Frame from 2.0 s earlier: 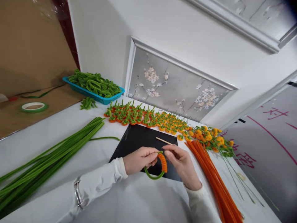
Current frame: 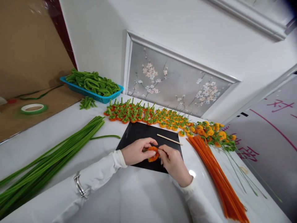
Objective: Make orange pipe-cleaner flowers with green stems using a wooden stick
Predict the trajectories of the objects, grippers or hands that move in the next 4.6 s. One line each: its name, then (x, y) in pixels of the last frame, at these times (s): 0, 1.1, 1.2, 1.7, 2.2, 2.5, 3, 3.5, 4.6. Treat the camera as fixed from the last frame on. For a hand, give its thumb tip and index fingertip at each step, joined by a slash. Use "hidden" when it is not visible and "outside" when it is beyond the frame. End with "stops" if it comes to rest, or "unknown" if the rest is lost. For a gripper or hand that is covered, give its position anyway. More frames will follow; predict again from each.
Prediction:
orange pipe-cleaner flower with green stem: (154, 154) (159, 151) (158, 150) (160, 148) (153, 152) (155, 151) (157, 152) (156, 152) (160, 149)
left hand: (157, 152)/(158, 147) (159, 145)/(155, 148) (157, 146)/(155, 147) (155, 146)/(154, 147) (156, 138)/(160, 145) (158, 144)/(164, 151) (161, 146)/(158, 154) (162, 146)/(158, 153) (164, 156)/(164, 145)
right hand: (161, 150)/(157, 153) (169, 146)/(167, 149) (169, 145)/(168, 148) (175, 143)/(175, 145) (169, 145)/(170, 150) (169, 144)/(166, 146) (164, 146)/(159, 148) (165, 148)/(161, 149) (165, 145)/(162, 148)

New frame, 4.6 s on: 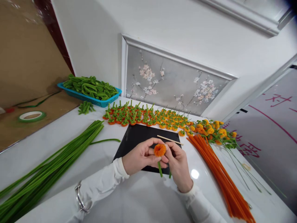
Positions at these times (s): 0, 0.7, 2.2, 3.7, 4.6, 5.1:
orange pipe-cleaner flower with green stem: (160, 151) (155, 144) (159, 152) (156, 156) (154, 152) (156, 152)
left hand: (164, 158)/(164, 147) (160, 148)/(159, 145) (162, 151)/(162, 148) (157, 161)/(161, 158) (152, 157)/(161, 146) (158, 149)/(160, 148)
right hand: (165, 146)/(163, 150) (170, 145)/(164, 144) (167, 150)/(162, 153) (164, 153)/(158, 153) (160, 154)/(155, 155) (163, 154)/(158, 155)

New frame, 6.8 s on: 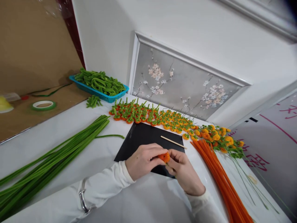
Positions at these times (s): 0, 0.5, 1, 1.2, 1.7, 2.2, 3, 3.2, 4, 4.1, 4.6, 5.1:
orange pipe-cleaner flower with green stem: (165, 157) (165, 152) (164, 155) (163, 150) (160, 151) (161, 150) (161, 153) (160, 154) (165, 149) (166, 149) (164, 149) (164, 153)
left hand: (163, 159)/(170, 154) (166, 159)/(165, 148) (161, 157)/(170, 149) (165, 156)/(167, 143) (162, 155)/(167, 147) (162, 152)/(168, 147) (158, 153)/(167, 143) (159, 155)/(166, 138) (170, 160)/(164, 165) (170, 162)/(164, 167) (163, 150)/(167, 150) (166, 154)/(166, 155)
right hand: (164, 158)/(166, 160) (172, 154)/(167, 154) (166, 155)/(164, 160) (169, 156)/(164, 153) (166, 157)/(160, 154) (163, 154)/(160, 156) (168, 157)/(165, 160) (164, 158)/(162, 154) (169, 152)/(167, 151) (169, 152)/(168, 151) (167, 153)/(166, 149) (170, 154)/(164, 153)

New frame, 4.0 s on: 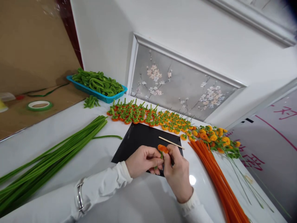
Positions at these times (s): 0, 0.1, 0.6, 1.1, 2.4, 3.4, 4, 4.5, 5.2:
left hand: (167, 161)/(162, 166) (167, 162)/(162, 168) (161, 151)/(165, 151) (163, 155)/(163, 156) (163, 159)/(164, 150) (162, 154)/(164, 145) (161, 151)/(163, 150) (159, 152)/(165, 152) (160, 154)/(167, 144)
right hand: (167, 153)/(164, 151) (167, 153)/(166, 151) (164, 154)/(163, 150) (167, 155)/(162, 154) (167, 158)/(166, 154) (166, 156)/(167, 150) (164, 154)/(162, 150) (164, 153)/(163, 150) (167, 152)/(165, 145)

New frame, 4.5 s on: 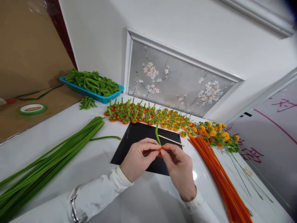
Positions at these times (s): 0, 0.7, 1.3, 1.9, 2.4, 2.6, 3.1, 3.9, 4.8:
orange pipe-cleaner flower with green stem: (160, 151) (161, 146) (164, 151) (162, 151) (165, 156) (163, 155) (161, 150) (162, 152) (164, 149)
left hand: (158, 151)/(164, 151) (159, 153)/(166, 142) (160, 154)/(169, 147) (164, 157)/(169, 147) (166, 164)/(173, 151) (165, 161)/(172, 147) (163, 157)/(168, 145) (163, 154)/(166, 147) (161, 148)/(165, 139)
right hand: (163, 152)/(162, 149) (167, 151)/(164, 143) (162, 156)/(165, 148) (166, 157)/(166, 151) (172, 164)/(168, 150) (171, 156)/(167, 149) (169, 151)/(167, 146) (165, 154)/(165, 152) (165, 154)/(165, 148)

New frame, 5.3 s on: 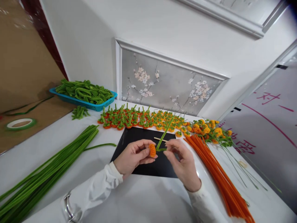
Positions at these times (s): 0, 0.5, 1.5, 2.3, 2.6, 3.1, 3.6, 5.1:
orange pipe-cleaner flower with green stem: (153, 151) (153, 151) (153, 150) (153, 153) (152, 153) (152, 163) (152, 160) (153, 158)
left hand: (155, 150)/(155, 146) (155, 146)/(156, 144) (155, 153)/(155, 146) (154, 154)/(156, 151) (156, 154)/(157, 151) (157, 160)/(160, 159) (155, 162)/(159, 158) (156, 163)/(160, 159)
right hand: (164, 153)/(164, 146) (166, 150)/(162, 151) (162, 153)/(158, 154) (156, 152)/(156, 154) (158, 157)/(154, 154) (157, 159)/(153, 162) (160, 158)/(155, 160) (156, 155)/(159, 157)

